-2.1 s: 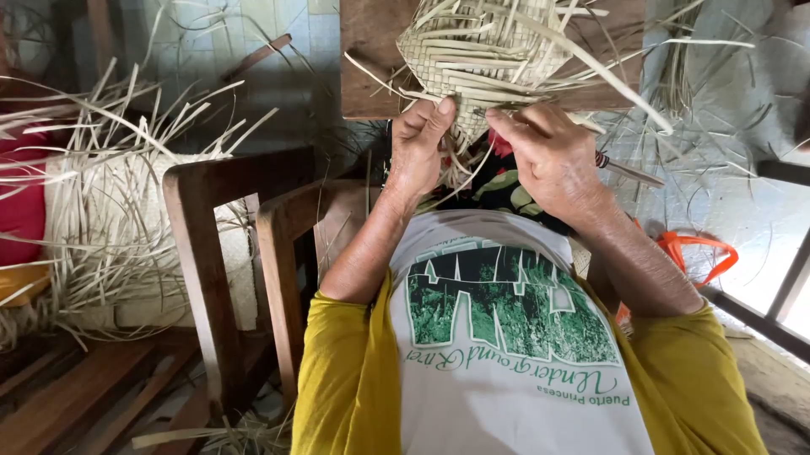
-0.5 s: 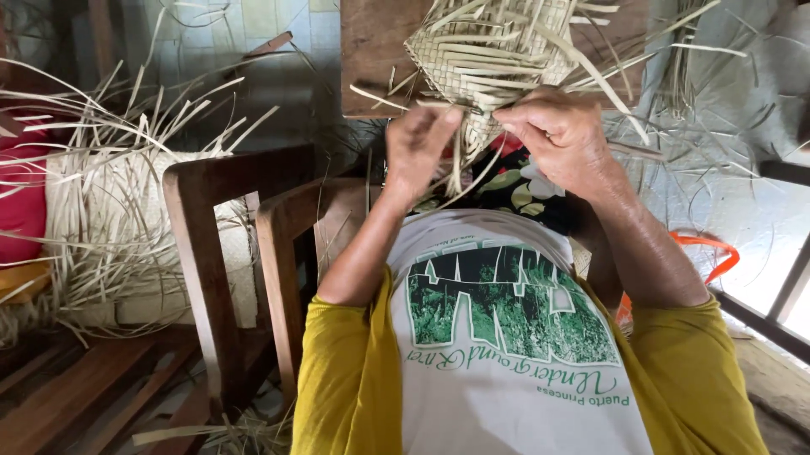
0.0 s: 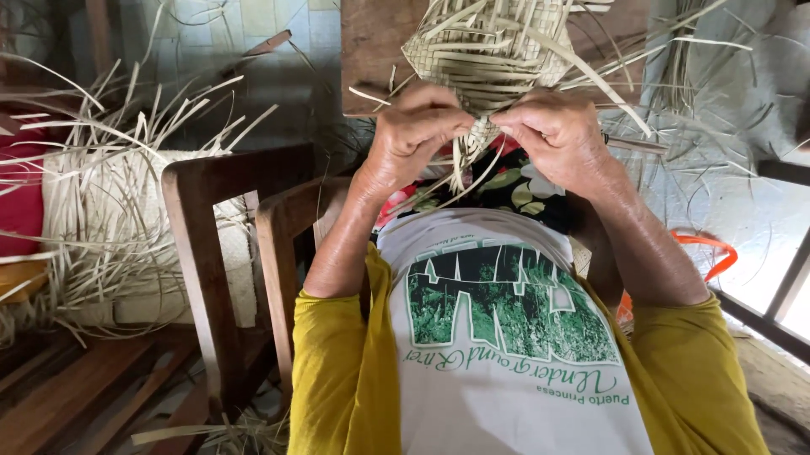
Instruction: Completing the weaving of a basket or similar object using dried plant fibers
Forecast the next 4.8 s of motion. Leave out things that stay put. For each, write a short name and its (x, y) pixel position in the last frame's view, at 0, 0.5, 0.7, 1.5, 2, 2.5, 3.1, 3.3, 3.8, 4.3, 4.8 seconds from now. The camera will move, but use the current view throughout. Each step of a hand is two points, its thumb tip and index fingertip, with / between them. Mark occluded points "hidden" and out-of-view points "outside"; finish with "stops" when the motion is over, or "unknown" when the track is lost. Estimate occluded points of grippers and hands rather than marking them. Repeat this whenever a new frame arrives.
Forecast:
metal knife-like weaving tool with wrapped band: (623, 143) (622, 140) (622, 141) (622, 140) (619, 145) (617, 151) (635, 164) (631, 162) (620, 153) (630, 152) (647, 158)
left hand: (467, 134)/(473, 119) (471, 124)/(470, 118) (476, 122)/(468, 120) (478, 121)/(471, 115) (468, 118)/(454, 92) (481, 115)/(475, 96) (477, 103)/(459, 120) (490, 107)/(470, 122) (470, 117)/(462, 121) (470, 113)/(468, 117) (475, 120)/(475, 121)
right hand: (498, 119)/(493, 118) (503, 119)/(495, 115) (500, 118)/(494, 113) (497, 119)/(489, 118) (501, 114)/(485, 106) (507, 115)/(486, 103) (541, 130)/(511, 115) (532, 147)/(513, 127) (505, 118)/(476, 106) (518, 123)/(490, 116) (519, 135)/(493, 115)

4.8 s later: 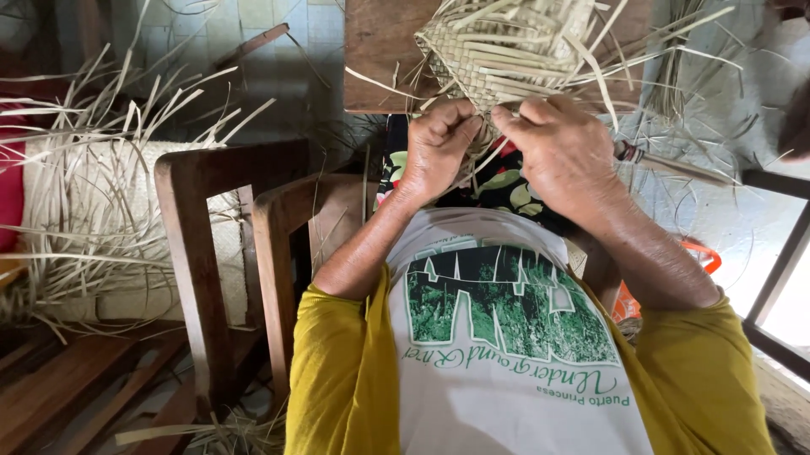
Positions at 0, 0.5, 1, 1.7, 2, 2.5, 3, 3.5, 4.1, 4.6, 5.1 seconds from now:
metal knife-like weaving tool with wrapped band: (653, 162) (650, 116) (624, 136) (625, 129) (628, 128) (633, 133) stops
left hand: (482, 119)/(483, 120) (471, 115)/(477, 122) (482, 113)/(473, 127) (483, 132)/(487, 119) (479, 165)/(482, 164) (472, 116)/(475, 111) (479, 116)/(474, 100) (472, 118)/(474, 112) (469, 116)/(472, 114) (485, 115)/(487, 81) (477, 110)/(461, 100)
right hand: (526, 135)/(501, 114) (516, 117)/(497, 119) (501, 110)/(496, 108) (500, 110)/(500, 110) (509, 105)/(502, 105) (508, 113)/(506, 105) stops

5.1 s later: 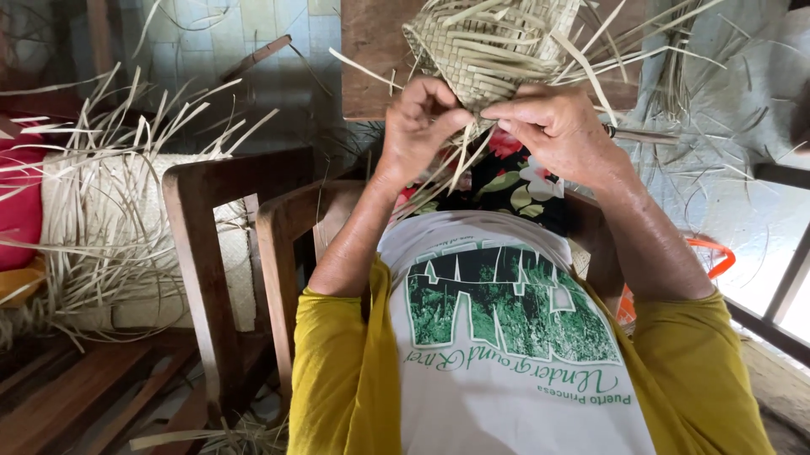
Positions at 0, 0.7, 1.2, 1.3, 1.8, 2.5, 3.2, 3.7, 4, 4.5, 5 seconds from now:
partly woven straw basket: (491, 49) (485, 57) (475, 53) (468, 50) (450, 49) (468, 45) (483, 43) (473, 46) (476, 51) (478, 54) (482, 56)
metal knife-like weaving tool with wrapped band: (626, 135) (622, 139) (625, 147) (636, 152) (605, 161) (617, 177) hidden hidden hidden (610, 161) (629, 166)
left hand: (467, 115)/(451, 105) (480, 126)/(462, 138) (459, 107)/(449, 129) (444, 99)/(455, 100) (434, 114)/(432, 123) (453, 98)/(444, 102) (434, 90)/(446, 112) (449, 103)/(453, 116) (436, 94)/(441, 123) (440, 97)/(436, 133) (460, 110)/(457, 143)
right hand: (501, 122)/(484, 111) (503, 126)/(481, 119) (528, 124)/(485, 102) (534, 121)/(494, 100) (510, 127)/(472, 113) (520, 136)/(485, 123) (574, 167)/(549, 147) (558, 184)/(561, 154) (532, 134)/(511, 122) (500, 126)/(476, 112) (510, 131)/(483, 117)

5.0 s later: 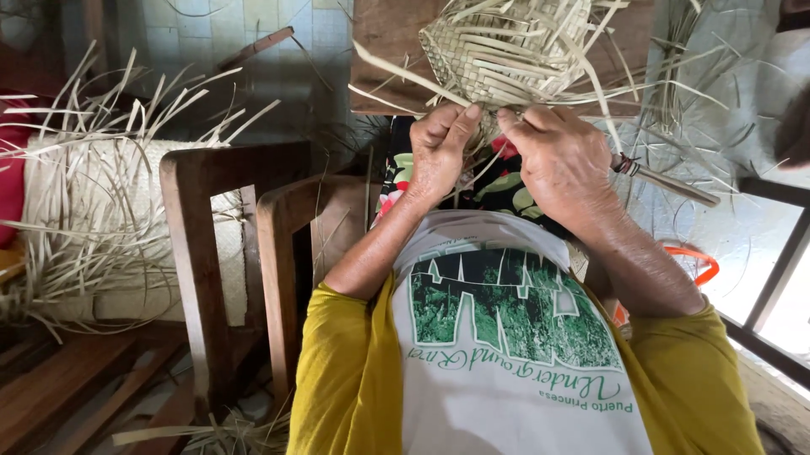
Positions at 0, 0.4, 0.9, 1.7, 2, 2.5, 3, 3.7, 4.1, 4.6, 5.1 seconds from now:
partly woven straw basket: (504, 56) (510, 57) (516, 65) (515, 68) (515, 67) (514, 61) (513, 52) (514, 58) (510, 59) (497, 58) (497, 53)
metal knife-like weaving tool with wrapped band: (645, 173) (627, 166) (633, 161) (632, 161) (634, 160) (632, 159) (625, 163) (614, 173) (609, 184) (639, 208) hidden
left hand: (477, 109)/(472, 142) (476, 102)/(465, 132) (463, 122)/(462, 91) (491, 130)/(485, 129) (489, 132)/(484, 131) (492, 125)/(480, 100) (496, 122)/(490, 116) (485, 119)/(482, 112) (481, 115)/(477, 119) (479, 97)/(466, 115) (458, 107)/(457, 104)
right hand: (527, 132)/(501, 117) (514, 130)/(501, 120) (515, 130)/(515, 132) (515, 130)/(513, 132) (515, 132)/(514, 128) (508, 131)/(508, 123) (501, 123)/(498, 119) (519, 132)/(494, 115) (528, 142)/(496, 118) (555, 159)/(527, 134) (579, 174)/(570, 148)

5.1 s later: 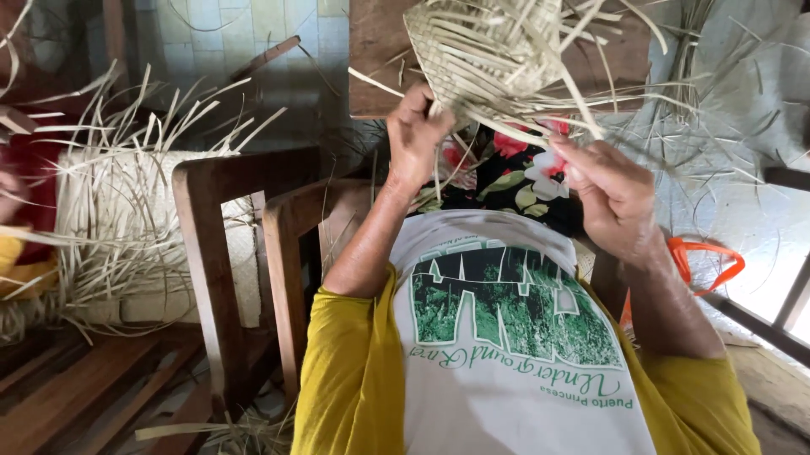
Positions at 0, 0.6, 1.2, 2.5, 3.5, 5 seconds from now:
partly woven straw basket: (483, 53) (484, 57) (487, 54) (500, 66) (496, 66) (494, 58)
left hand: (449, 107)/(447, 105) (447, 104)/(459, 108) (454, 102)/(443, 133) (458, 154)/(464, 147) (479, 130)/(476, 125) (475, 118)/(468, 105)
right hand: (570, 170)/(560, 144) (547, 148)/(531, 134) (519, 132)/(492, 115) (510, 134)/(503, 134) (505, 134)/(504, 130) (528, 134)/(490, 113)

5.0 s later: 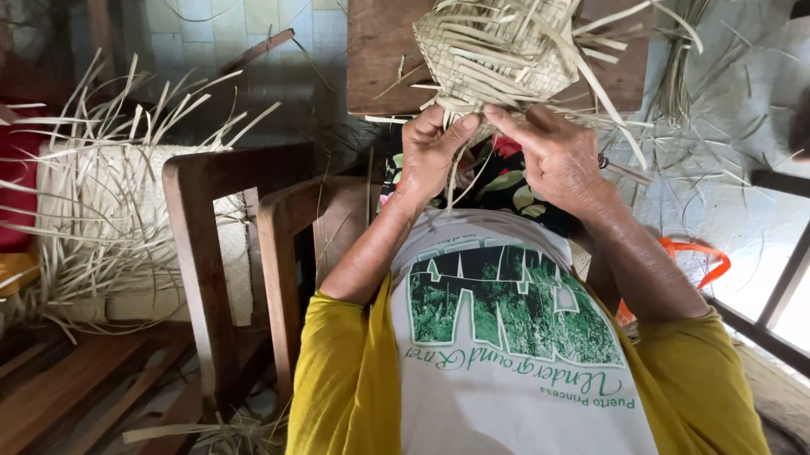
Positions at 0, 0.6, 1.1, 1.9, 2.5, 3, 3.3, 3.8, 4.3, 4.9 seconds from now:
partly woven straw basket: (496, 56) (483, 50) (501, 53) (501, 48) (513, 48) (519, 45) (511, 47) (509, 64) stops
metal knife-like weaving tool with wrapped band: (616, 168) (656, 200) (645, 159) (625, 83) (604, 77) (603, 78) (621, 110) (654, 171) (651, 173) (647, 166)
left hand: (476, 116)/(470, 103) (463, 88)/(455, 96) (487, 114)/(489, 101) (461, 122)/(454, 128) (435, 139)/(437, 141) (361, 170)/(371, 169) (465, 138)/(457, 111) (491, 134)/(482, 143) stops
right hand: (529, 133)/(492, 111) (569, 157)/(532, 133) (565, 121)/(549, 100) (485, 113)/(443, 97) (472, 113)/(475, 117) (483, 109)/(484, 121) (479, 91)/(461, 88) (532, 135)/(507, 123) (536, 140)/(507, 130) (530, 138)/(505, 135)

